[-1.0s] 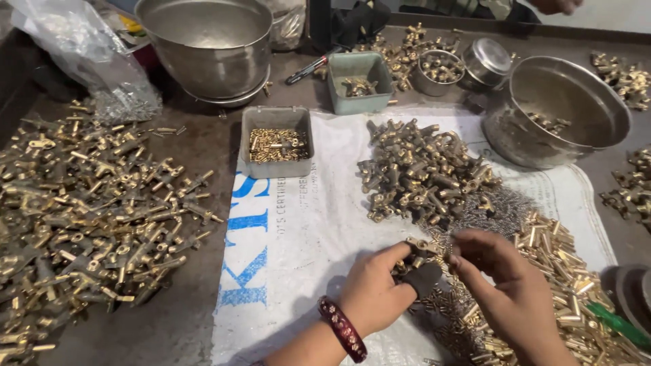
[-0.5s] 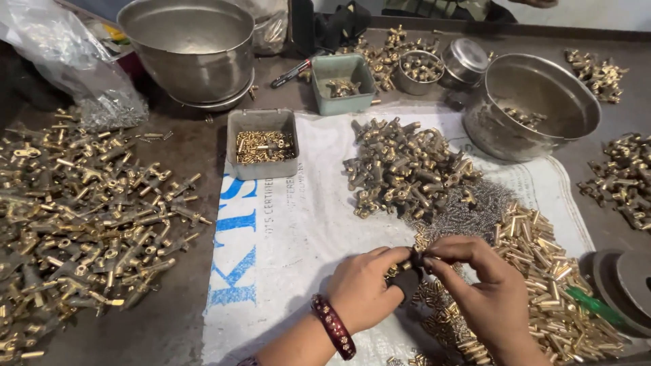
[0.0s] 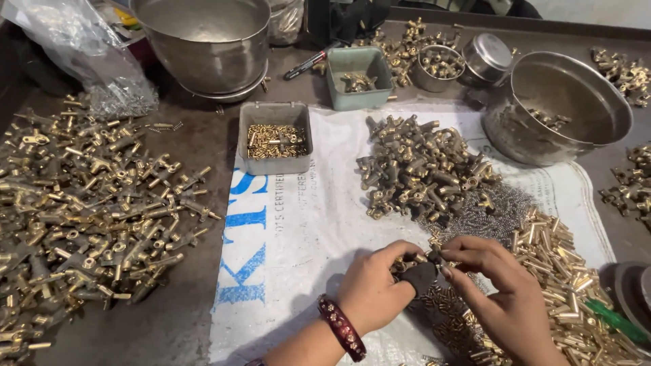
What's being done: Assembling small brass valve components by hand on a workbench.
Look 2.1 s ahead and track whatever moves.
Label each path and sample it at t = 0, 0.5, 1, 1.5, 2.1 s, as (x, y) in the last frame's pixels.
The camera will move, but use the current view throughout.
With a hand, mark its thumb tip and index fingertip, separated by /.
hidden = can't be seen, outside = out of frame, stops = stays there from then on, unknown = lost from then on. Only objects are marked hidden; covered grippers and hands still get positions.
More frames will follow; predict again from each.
bunch of brass valve bodies: (420, 262) (405, 261) (402, 252) (412, 263) (414, 264)
left hand: (408, 282)/(419, 255) (423, 276)/(422, 261) (417, 263)/(416, 242) (422, 271)/(429, 255) (420, 282)/(431, 260)
right hand: (449, 278)/(447, 256) (544, 246)/(545, 235) (519, 284)/(517, 269) (507, 284)/(516, 269) (502, 271)/(505, 262)

